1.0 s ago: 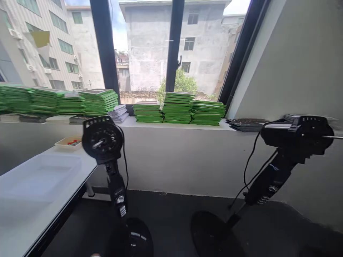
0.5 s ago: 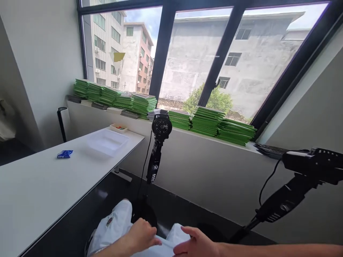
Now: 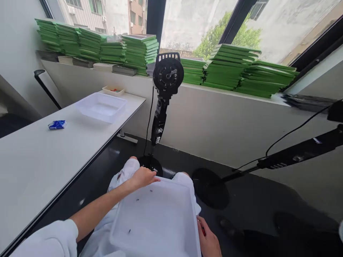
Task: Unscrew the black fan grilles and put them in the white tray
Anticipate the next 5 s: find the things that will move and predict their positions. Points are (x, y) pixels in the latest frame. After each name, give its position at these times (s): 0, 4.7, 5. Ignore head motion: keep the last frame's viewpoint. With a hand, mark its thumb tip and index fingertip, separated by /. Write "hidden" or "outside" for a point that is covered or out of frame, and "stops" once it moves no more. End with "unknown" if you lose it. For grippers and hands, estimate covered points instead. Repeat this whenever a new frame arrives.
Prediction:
left hand: (160, 179)/(152, 177) (166, 153)/(169, 140) (171, 146)/(170, 139)

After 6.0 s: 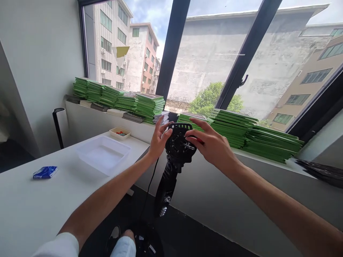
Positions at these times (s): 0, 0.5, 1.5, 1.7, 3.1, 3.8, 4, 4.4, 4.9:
red-handled screwdriver: hidden hidden (204, 144) (205, 143) (206, 151) stops
left hand: (171, 130)/(163, 116) (176, 134)/(175, 122) (180, 139)/(183, 133) (179, 140)/(182, 134) (182, 138)/(185, 134) (181, 138)/(186, 136) (181, 138)/(184, 132) (180, 139)/(179, 128) (180, 138)/(182, 130)
right hand: (190, 137)/(186, 138) (185, 132)/(182, 135) (181, 137)/(180, 125) (181, 137)/(180, 124) (183, 135)/(186, 124) (182, 137)/(185, 123) stops

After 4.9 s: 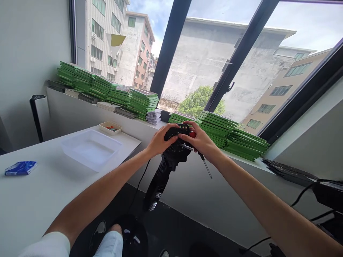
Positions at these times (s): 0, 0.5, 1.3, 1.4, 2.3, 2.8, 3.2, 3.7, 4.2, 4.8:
red-handled screwdriver: (199, 149) (201, 152) (201, 153) (201, 155) (201, 129) (196, 130) (202, 133) (203, 132) (201, 135) (205, 141)
left hand: (176, 136)/(179, 128) (178, 139)/(180, 136) (178, 138)/(179, 136) (178, 138)/(179, 136) (179, 136)/(181, 134) (177, 134)/(180, 132) (177, 134)/(179, 132) (176, 135)/(179, 130) (173, 130)/(174, 121) (177, 127)/(178, 123)
right hand: (177, 134)/(181, 123) (178, 138)/(181, 126) (177, 137)/(180, 125) (177, 137)/(180, 125) (218, 93)/(212, 122) (211, 108)/(203, 127) (200, 137)/(200, 125) (200, 133)/(201, 123) (201, 138)/(202, 131) (205, 146)/(208, 144)

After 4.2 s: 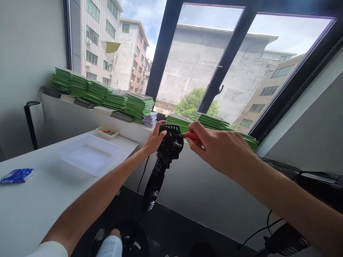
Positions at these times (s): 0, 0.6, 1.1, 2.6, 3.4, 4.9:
red-handled screwdriver: (189, 136) (192, 141) (192, 136) (194, 136) (196, 133) (196, 132)
right hand: (189, 138)/(191, 132) (192, 144)/(196, 143) (189, 136)/(204, 136) (191, 136)/(196, 131) (194, 134)/(198, 130) (191, 132)/(195, 128)

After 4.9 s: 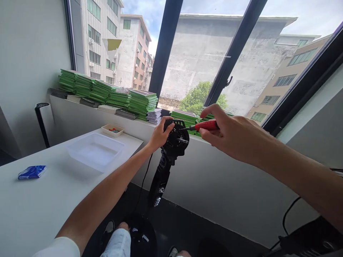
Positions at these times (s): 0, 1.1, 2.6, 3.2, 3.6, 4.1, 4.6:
right hand: (196, 127)/(201, 122) (200, 124)/(209, 127) (202, 122)/(210, 125) (200, 126)/(207, 125) (204, 125)/(210, 127) (199, 132)/(201, 125) (199, 129)/(208, 125)

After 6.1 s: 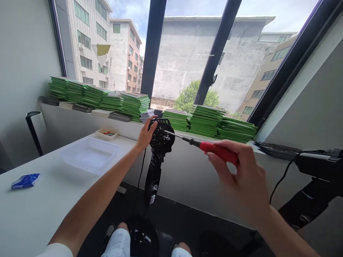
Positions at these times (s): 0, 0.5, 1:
red-handled screwdriver: (206, 146) (184, 240) (167, 256)
left hand: (156, 123)/(157, 118) (148, 238)/(151, 238) outside
right hand: (206, 158)/(210, 149) (188, 243)/(188, 240) (169, 255)/(168, 255)

